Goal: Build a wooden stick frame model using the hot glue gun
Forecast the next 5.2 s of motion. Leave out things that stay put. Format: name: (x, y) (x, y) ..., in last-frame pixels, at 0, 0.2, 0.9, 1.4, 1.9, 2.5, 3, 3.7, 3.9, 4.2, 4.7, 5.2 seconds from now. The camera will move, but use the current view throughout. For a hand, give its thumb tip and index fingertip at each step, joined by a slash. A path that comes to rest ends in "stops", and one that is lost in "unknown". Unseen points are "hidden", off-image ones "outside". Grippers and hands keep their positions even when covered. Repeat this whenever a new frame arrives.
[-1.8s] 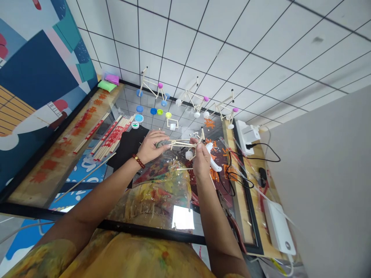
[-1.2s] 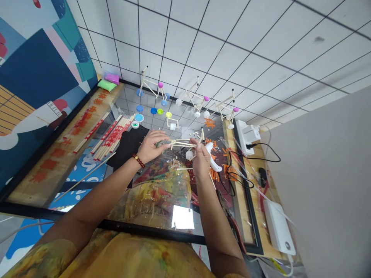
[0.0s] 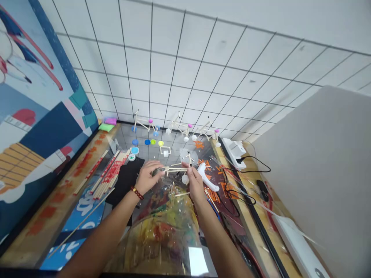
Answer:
right hand: (188, 168)/(182, 164) (188, 167)/(182, 163) (189, 168)/(181, 161) (190, 168)/(181, 161) (190, 169)/(181, 162) (188, 169)/(182, 162) (186, 170)/(183, 161) (191, 169)/(184, 161) (191, 169)/(184, 161) (193, 168)/(185, 160) (198, 168)/(184, 161) (194, 167)/(185, 161)

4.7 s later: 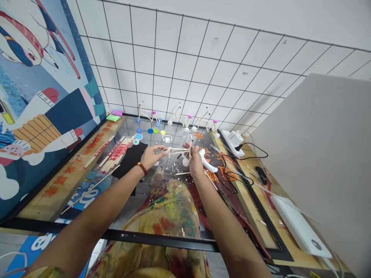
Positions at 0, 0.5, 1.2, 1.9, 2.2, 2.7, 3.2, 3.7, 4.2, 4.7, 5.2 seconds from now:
left hand: (169, 152)/(166, 149) (161, 143)/(164, 143) (164, 157)/(162, 148) stops
right hand: (196, 146)/(184, 144) (193, 146)/(185, 144) (187, 147)/(184, 144) (189, 147)/(184, 144) (187, 148)/(184, 144) (198, 145)/(189, 142) (195, 146)/(188, 144) (191, 146)/(186, 145) (184, 150)/(184, 146) stops

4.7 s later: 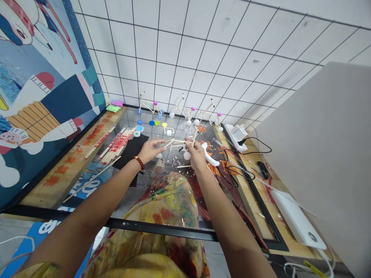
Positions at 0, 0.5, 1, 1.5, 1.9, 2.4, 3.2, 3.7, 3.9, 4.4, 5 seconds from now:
right hand: (186, 142)/(186, 142) (187, 141)/(187, 142) (187, 141)/(187, 142) (189, 141)/(187, 140) (195, 138)/(192, 135) (194, 138)/(188, 136) stops

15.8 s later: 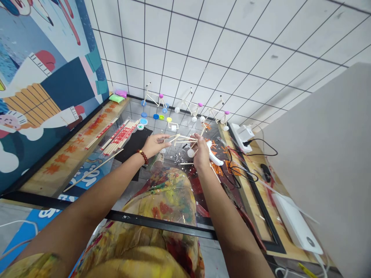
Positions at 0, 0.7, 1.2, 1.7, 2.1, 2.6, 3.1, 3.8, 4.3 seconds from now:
left hand: (173, 145)/(170, 137) (174, 146)/(171, 138) (171, 142)/(169, 134) (168, 136)/(168, 132) (171, 143)/(168, 130) (172, 135)/(172, 133) (174, 134)/(178, 135) stops
right hand: (201, 136)/(194, 134) (201, 136)/(194, 134) (202, 136)/(194, 135) (201, 136)/(194, 135) (198, 137)/(195, 134) (190, 141)/(191, 139) (188, 141)/(188, 141) stops

